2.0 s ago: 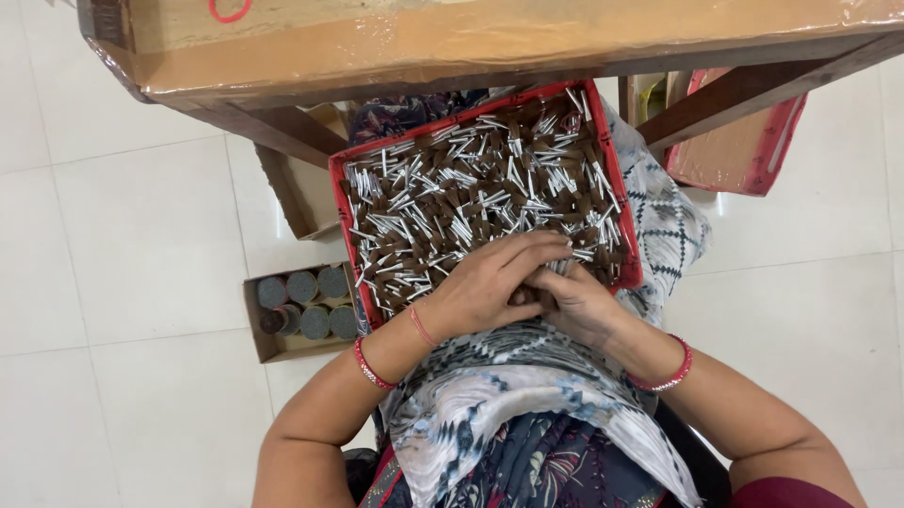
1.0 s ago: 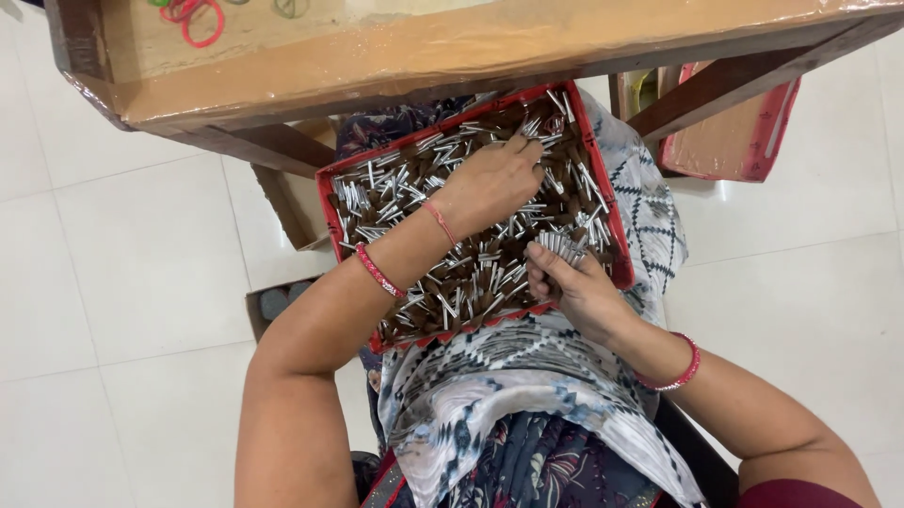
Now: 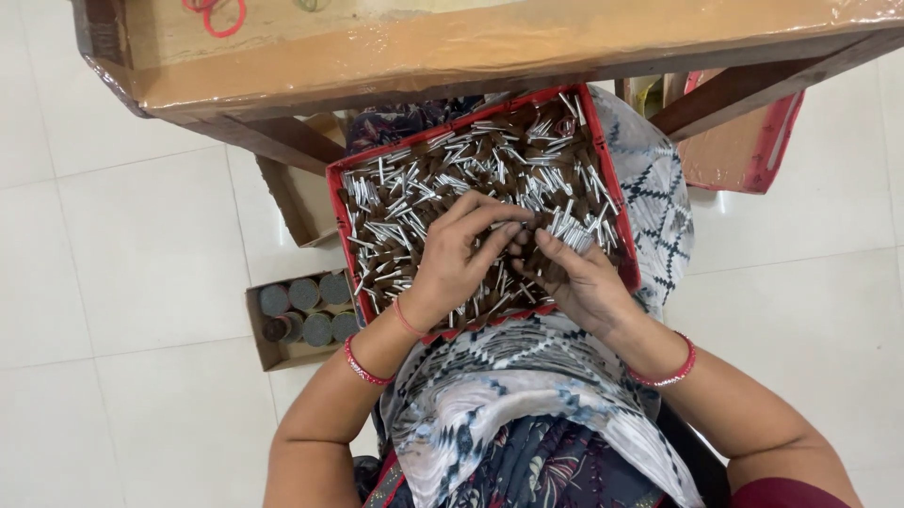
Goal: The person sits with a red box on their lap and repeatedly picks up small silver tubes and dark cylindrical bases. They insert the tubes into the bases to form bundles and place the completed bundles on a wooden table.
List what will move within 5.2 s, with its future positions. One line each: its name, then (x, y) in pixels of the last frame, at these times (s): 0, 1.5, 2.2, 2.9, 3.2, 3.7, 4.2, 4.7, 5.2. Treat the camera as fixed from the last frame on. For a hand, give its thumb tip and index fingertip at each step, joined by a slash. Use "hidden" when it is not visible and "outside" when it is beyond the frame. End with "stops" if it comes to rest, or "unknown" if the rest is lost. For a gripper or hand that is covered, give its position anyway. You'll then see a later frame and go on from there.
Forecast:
bundle of silver tubes with brown tips: (564, 244) (563, 250) (558, 243) (551, 271) (571, 259) (588, 247) (581, 250) (584, 246) (575, 234)
left hand: (510, 228)/(525, 206) (526, 254)/(539, 228) (525, 251)/(525, 235) (562, 319)/(574, 247) (565, 168)/(573, 147) (546, 259)/(564, 234) (536, 176)/(536, 152) (507, 163)/(511, 140) (545, 250)/(557, 205)
right hand: (547, 235)/(529, 226) (565, 230)/(537, 244) (544, 248)/(528, 244) (534, 277)/(519, 272) (545, 260)/(547, 278) (583, 227)/(555, 234) (561, 253)/(549, 245) (564, 246)/(551, 243) (554, 232)/(549, 220)

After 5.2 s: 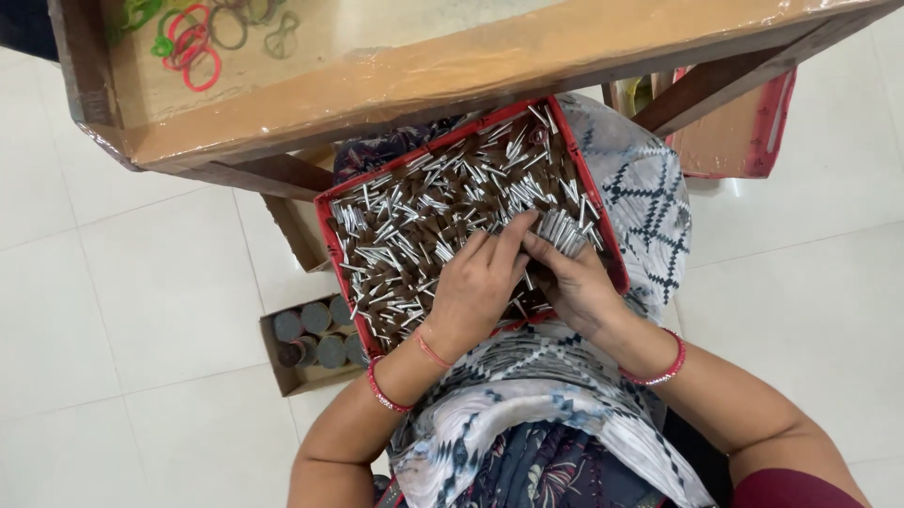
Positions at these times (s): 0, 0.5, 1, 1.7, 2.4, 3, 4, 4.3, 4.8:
bundle of silver tubes with brown tips: (557, 240) (555, 243) (547, 251) (557, 242) (540, 255) (535, 264) (537, 262) (535, 288) (540, 271)
left hand: (523, 259)/(529, 216) (477, 244)/(481, 219) (503, 261)/(502, 245) (505, 272)/(508, 251) (498, 256)/(500, 239) (503, 247)/(511, 231) (503, 261)/(504, 239) (527, 327)/(553, 247) (474, 151)/(476, 140)
right hand: (534, 240)/(530, 228) (531, 247)/(521, 237) (532, 254)/(520, 244) (538, 238)/(526, 235) (521, 261)/(508, 252) (514, 273)/(506, 264) (519, 275)/(505, 267) (517, 291)/(505, 265) (524, 273)/(519, 274)

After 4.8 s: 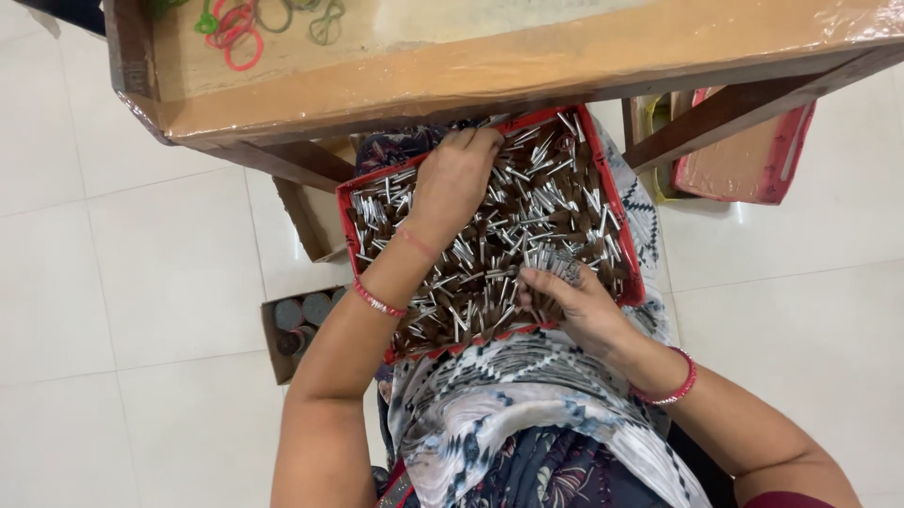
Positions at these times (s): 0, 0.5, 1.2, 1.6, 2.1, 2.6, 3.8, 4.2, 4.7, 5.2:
bundle of silver tubes with brown tips: (549, 272) (560, 259) (567, 253) (561, 248) (551, 262) (539, 281) (557, 254) (529, 257) (549, 248) (538, 297)
left hand: (493, 150)/(495, 139) (511, 203)/(515, 186) (497, 202)/(503, 194) (521, 293)/(549, 273) (555, 303)/(561, 225) (538, 332)/(545, 246) (440, 244)/(440, 229) (503, 282)/(493, 260) (524, 315)/(498, 230) (534, 324)/(551, 271)
right hand: (534, 274)/(529, 275) (556, 242)/(541, 246) (550, 255)/(546, 248) (551, 250)/(540, 246) (538, 269)/(529, 252) (531, 293)/(524, 285) (543, 258)/(538, 251) (513, 267)/(510, 249) (534, 249)/(524, 243) (534, 288)/(523, 262)

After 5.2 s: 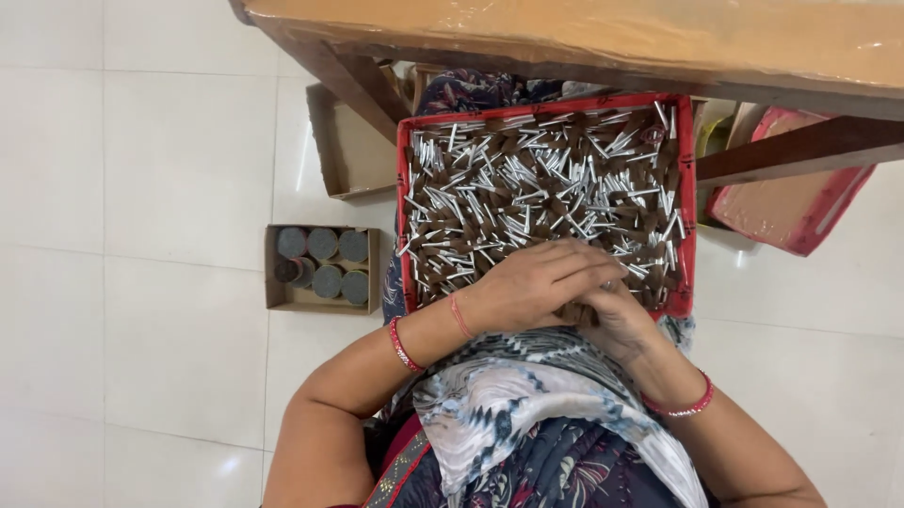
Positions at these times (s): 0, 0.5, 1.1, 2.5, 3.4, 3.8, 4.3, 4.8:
bundle of silver tubes with brown tips: (583, 294) (587, 267) (576, 247) (565, 259) (587, 244) (565, 253) (592, 241) (568, 250)
left hand: (579, 320)/(619, 270) (490, 194)/(501, 186) (528, 286)/(559, 267) (440, 185)/(426, 171) (473, 226)/(484, 212) (516, 280)/(545, 260) (514, 225)/(522, 209) (531, 212)/(538, 194)
right hand: (574, 284)/(567, 255) (565, 268)/(559, 255) (563, 245)/(555, 234) (546, 257)/(541, 253) (566, 244)/(566, 229) (556, 246)/(544, 241) (565, 243)/(562, 225) (543, 263)/(548, 233)

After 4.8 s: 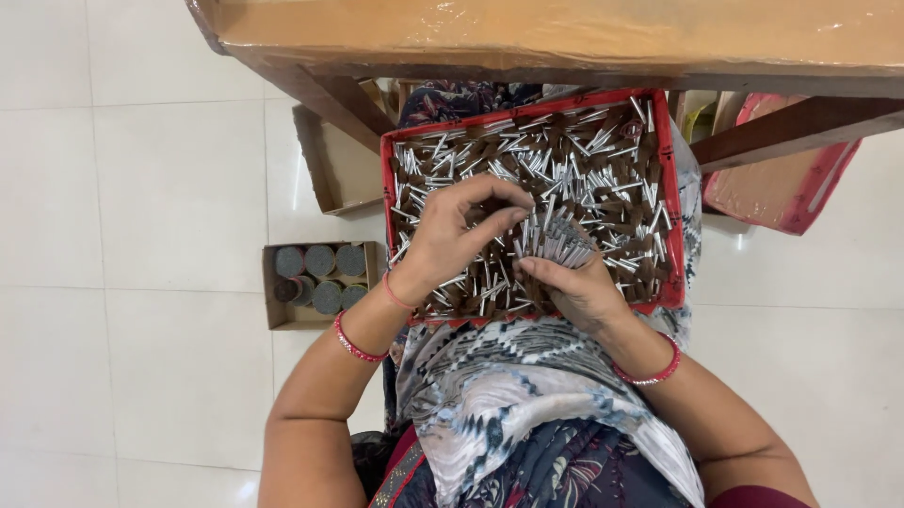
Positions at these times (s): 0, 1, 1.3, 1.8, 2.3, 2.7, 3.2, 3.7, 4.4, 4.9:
bundle of silver tubes with brown tips: (557, 248) (561, 242) (563, 243) (573, 232) (608, 213) (573, 237) (555, 249) (579, 230) (556, 254) (551, 291)
left hand: (515, 214)/(521, 195) (527, 203)/(531, 192) (534, 225)/(539, 210) (563, 296)/(584, 188) (539, 259)/(533, 247) (537, 253)/(533, 240) (549, 220)/(557, 197) (545, 231)/(538, 209) (555, 306)/(555, 192) (556, 327)/(590, 256)
right hand: (532, 263)/(536, 233) (548, 252)/(534, 226) (547, 252)/(540, 232) (561, 234)/(543, 229) (598, 206)/(586, 201) (553, 238)/(549, 221) (522, 270)/(532, 233) (564, 226)/(551, 222) (532, 272)/(526, 239) (539, 292)/(531, 254)

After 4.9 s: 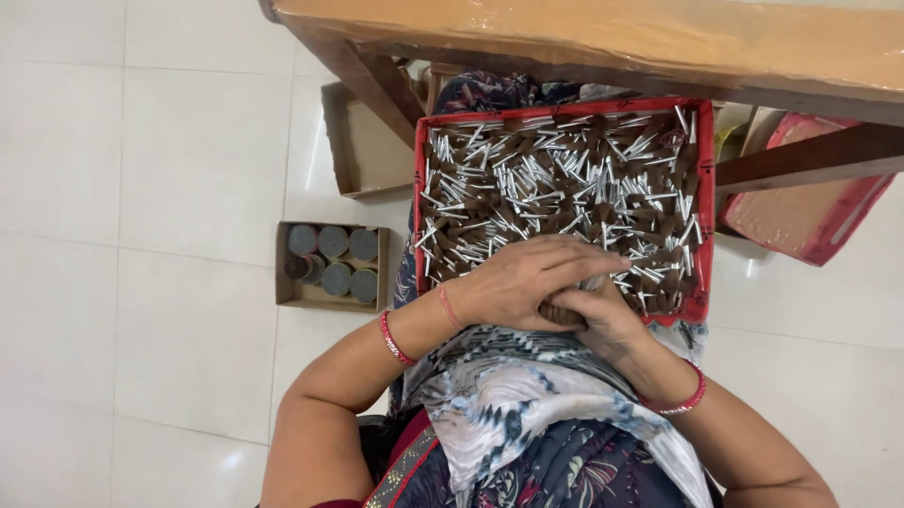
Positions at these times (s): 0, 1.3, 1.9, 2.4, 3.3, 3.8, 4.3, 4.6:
bundle of silver tubes with brown tips: (572, 294) (566, 257) (569, 261) (564, 284) (572, 256) (585, 242) (601, 237) (593, 243)
left hand: (576, 330)/(620, 261) (524, 295)/(554, 277) (568, 317)/(590, 217) (560, 311)/(594, 260) (495, 219)/(501, 200) (539, 289)/(568, 277) (556, 288)/(586, 272) (552, 246)/(557, 229)
right hand: (557, 294)/(551, 256) (556, 260)/(545, 248) (556, 269)/(551, 238) (553, 281)/(555, 243) (558, 261)/(549, 252) (568, 249)/(558, 237) (582, 236)/(570, 227) (571, 262)/(570, 237)

